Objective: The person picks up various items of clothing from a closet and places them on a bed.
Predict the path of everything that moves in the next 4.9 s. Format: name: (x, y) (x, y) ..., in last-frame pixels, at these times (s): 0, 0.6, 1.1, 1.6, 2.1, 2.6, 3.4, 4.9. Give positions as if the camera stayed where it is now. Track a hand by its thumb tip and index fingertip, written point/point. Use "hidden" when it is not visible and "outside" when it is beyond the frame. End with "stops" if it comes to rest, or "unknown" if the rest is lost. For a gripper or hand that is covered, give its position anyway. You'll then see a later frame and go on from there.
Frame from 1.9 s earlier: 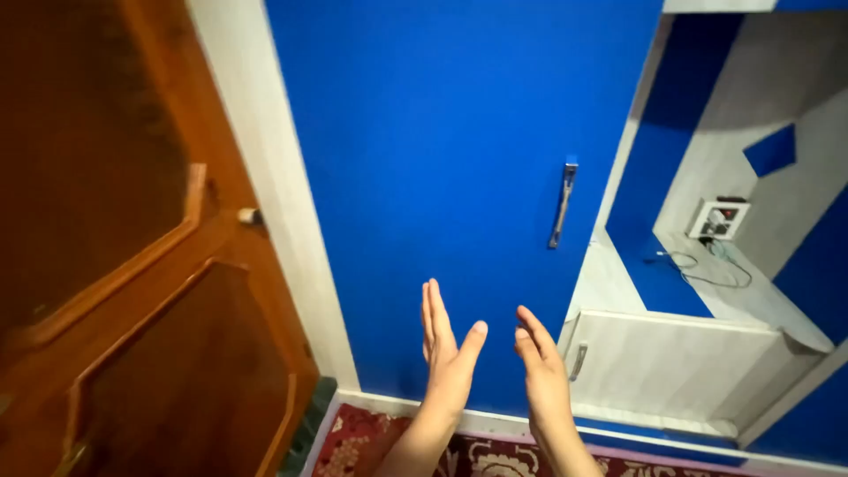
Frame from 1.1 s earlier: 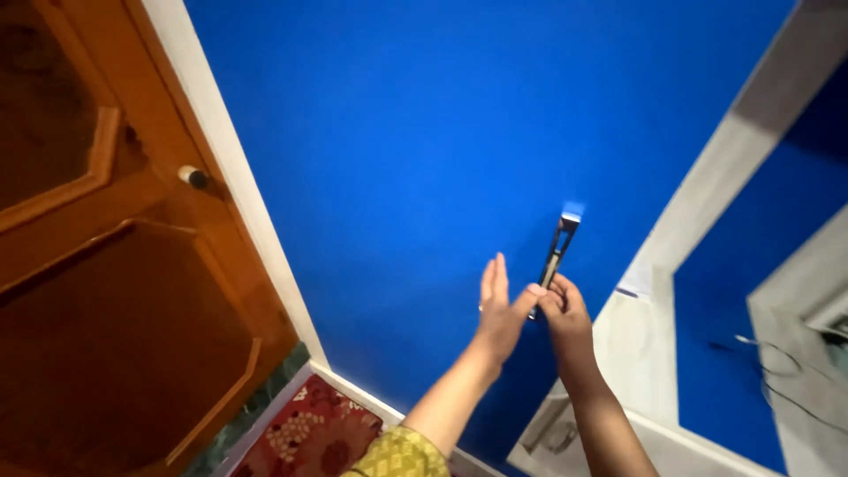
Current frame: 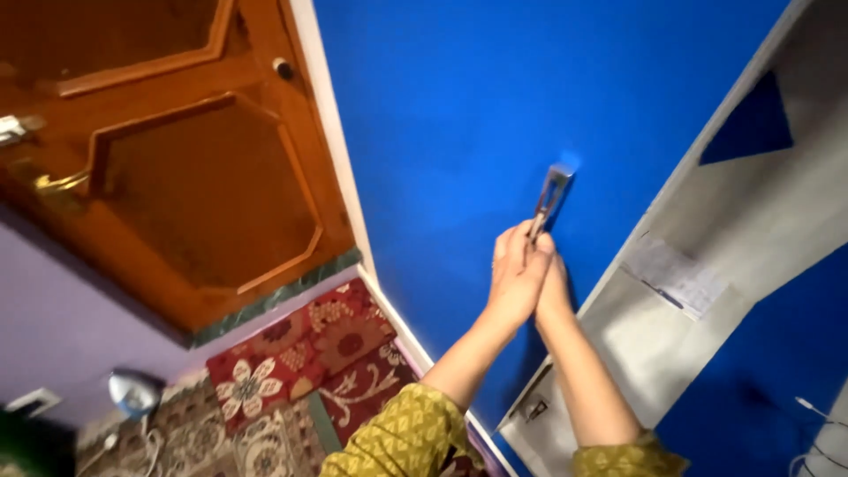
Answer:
blue sliding wardrobe door: (510, 186) (689, 291) outside (786, 331) (512, 202) stops
black garment: hidden hidden hidden hidden (478, 173) (478, 173) (478, 173) (529, 227)
light blue baby garment: hidden hidden hidden hidden (527, 189) (527, 189) (527, 189) (458, 220)
navy garment with red and white panels: hidden hidden hidden hidden (479, 244) (479, 244) (479, 244) (458, 261)
left hand: (544, 247)/(534, 221) outside/(816, 436) outside outside (408, 310)/(407, 272) (393, 245)/(395, 223) (496, 213)/(508, 176) (437, 212)/(443, 211)
right hand: (528, 241)/(522, 250) (756, 445)/(745, 412) outside outside (384, 324)/(405, 284) (375, 260)/(396, 229) (467, 278)/(492, 285) (432, 333)/(438, 331)

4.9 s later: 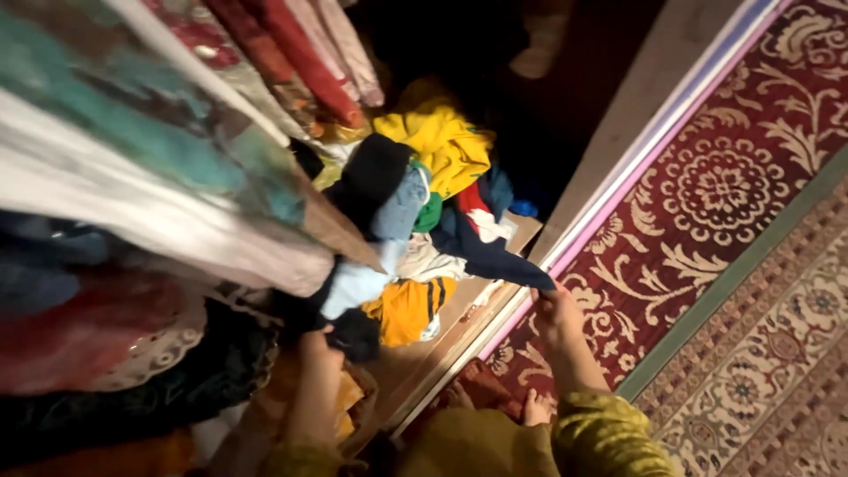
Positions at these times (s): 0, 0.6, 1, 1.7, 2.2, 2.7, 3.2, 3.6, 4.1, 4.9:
black garment: (364, 186) (368, 201) (386, 193) (381, 209) (371, 204) (386, 223) (405, 170) (384, 134) (422, 162) (427, 78)
yellow shirt with green trim: (437, 146) (437, 146) (477, 164) (474, 164) (463, 128) (477, 177) (490, 173) (470, 110) (489, 220) (498, 200)
light blue baby garment: (360, 281) (412, 228) (402, 239) (420, 212) (420, 212) (407, 193) (335, 283) stops
left hand: (331, 322)/(327, 313) (384, 262)/(343, 234) (354, 280)/(337, 265) (395, 298)/(359, 262) (393, 263)/(354, 237) (338, 216)/(319, 210) (434, 209)/(401, 185) (443, 321)/(423, 280) (431, 258)/(399, 232) (434, 85)/(436, 48)
right hand: (541, 287)/(539, 279) (452, 204)/(506, 137) (503, 209)/(504, 206) (501, 179)/(504, 169) (509, 75)/(496, 75) (500, 169)/(510, 143) (441, 220)/(442, 196) (413, 100)/(414, 94) (442, 94)/(441, 100) (579, 44)/(513, 66)

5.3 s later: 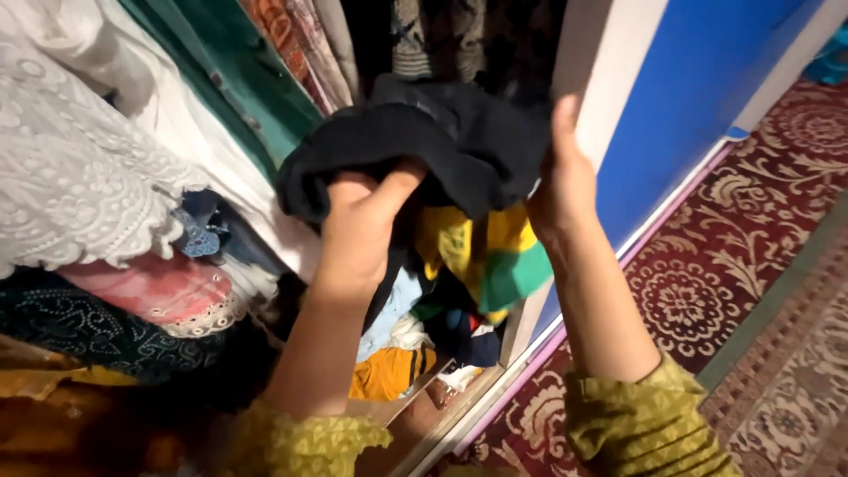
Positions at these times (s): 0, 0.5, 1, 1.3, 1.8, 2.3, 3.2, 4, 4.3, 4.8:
black garment: (417, 152) (485, 252) (750, 476) outside outside hidden hidden hidden hidden hidden
yellow shirt with green trim: (484, 252) (565, 355) outside outside hidden hidden hidden hidden hidden hidden
left hand: (418, 172)/(415, 140) (471, 267)/(478, 235) outside outside unknown
right hand: (585, 104)/(531, 100) (760, 283)/(650, 278) outside unknown

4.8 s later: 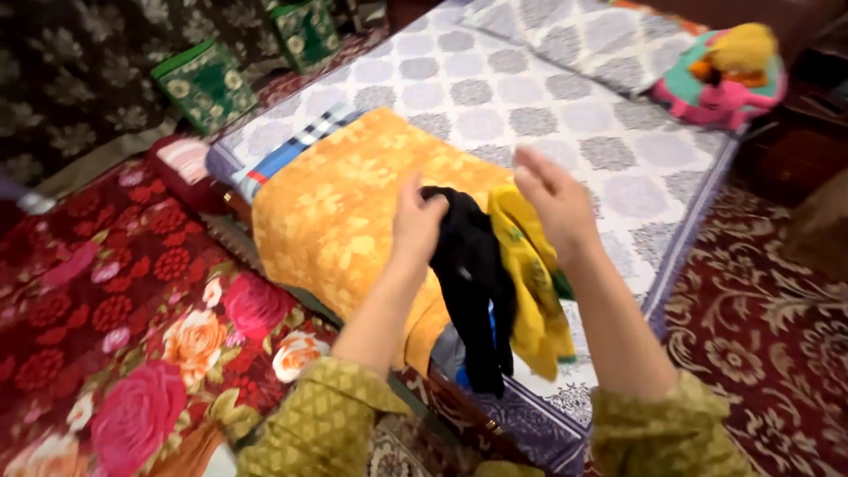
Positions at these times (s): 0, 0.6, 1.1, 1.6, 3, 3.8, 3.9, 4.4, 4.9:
black garment: (470, 278) (444, 291) stops
yellow shirt with green trim: (530, 278) (493, 293) stops
left hand: (442, 200)/(421, 173) (357, 235)/(339, 214) outside unknown
right hand: (521, 175)/(519, 153) (450, 191)/(437, 182) outside outside unknown

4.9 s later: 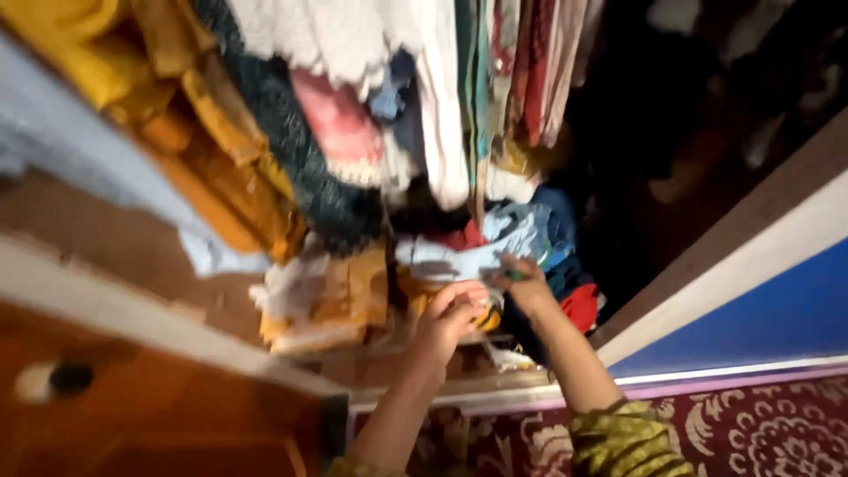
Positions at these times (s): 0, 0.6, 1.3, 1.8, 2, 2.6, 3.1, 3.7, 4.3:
light blue baby garment: (470, 252) (522, 197) (615, 234) (597, 246) (597, 248) (637, 285) outside hidden hidden
red garment: (457, 237) (457, 237) (424, 246) (464, 251) (476, 255) (496, 294) outside outside hidden
left hand: (470, 303)/(477, 286) (474, 267)/(457, 237) (482, 277)/(449, 236) (456, 235)/(449, 222) (453, 222)/(446, 204) (494, 218)/(517, 214) (737, 411)/(781, 436) unknown
right hand: (496, 279)/(500, 258) (599, 185)/(596, 172) (712, 217)/(725, 205) (693, 231)/(705, 223) (686, 229)/(699, 225) (733, 292)/(745, 285) outside unknown

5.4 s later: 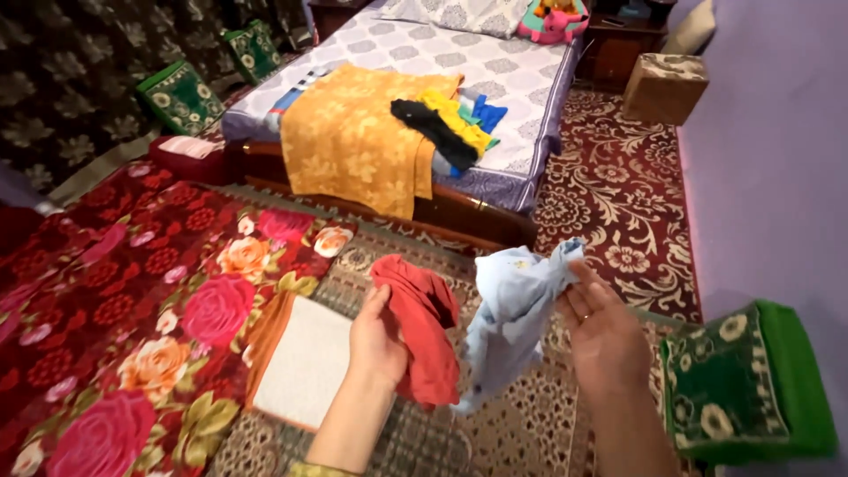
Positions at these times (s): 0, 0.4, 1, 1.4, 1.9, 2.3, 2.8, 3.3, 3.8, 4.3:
light blue baby garment: (514, 311) (546, 167) (505, 79) (482, 31) (447, 41) (447, 41) hidden hidden hidden hidden
red garment: (421, 325) (461, 221) (464, 150) (439, 114) (416, 104) (416, 104) hidden hidden hidden hidden
left hand: (385, 285)/(392, 271) (437, 164)/(441, 155) (444, 95)/(446, 89) (417, 60)/(416, 58) (389, 48)/(375, 58) (373, 85)/(357, 92) (421, 247)/(392, 274) outside unknown
right hand: (602, 287)/(582, 265) (590, 129)/(573, 122) (546, 54)/(538, 52) (499, 10)/(491, 8) (428, 21)/(423, 18) (371, 85)/(358, 83) (381, 250)/(350, 267) outside outside unknown

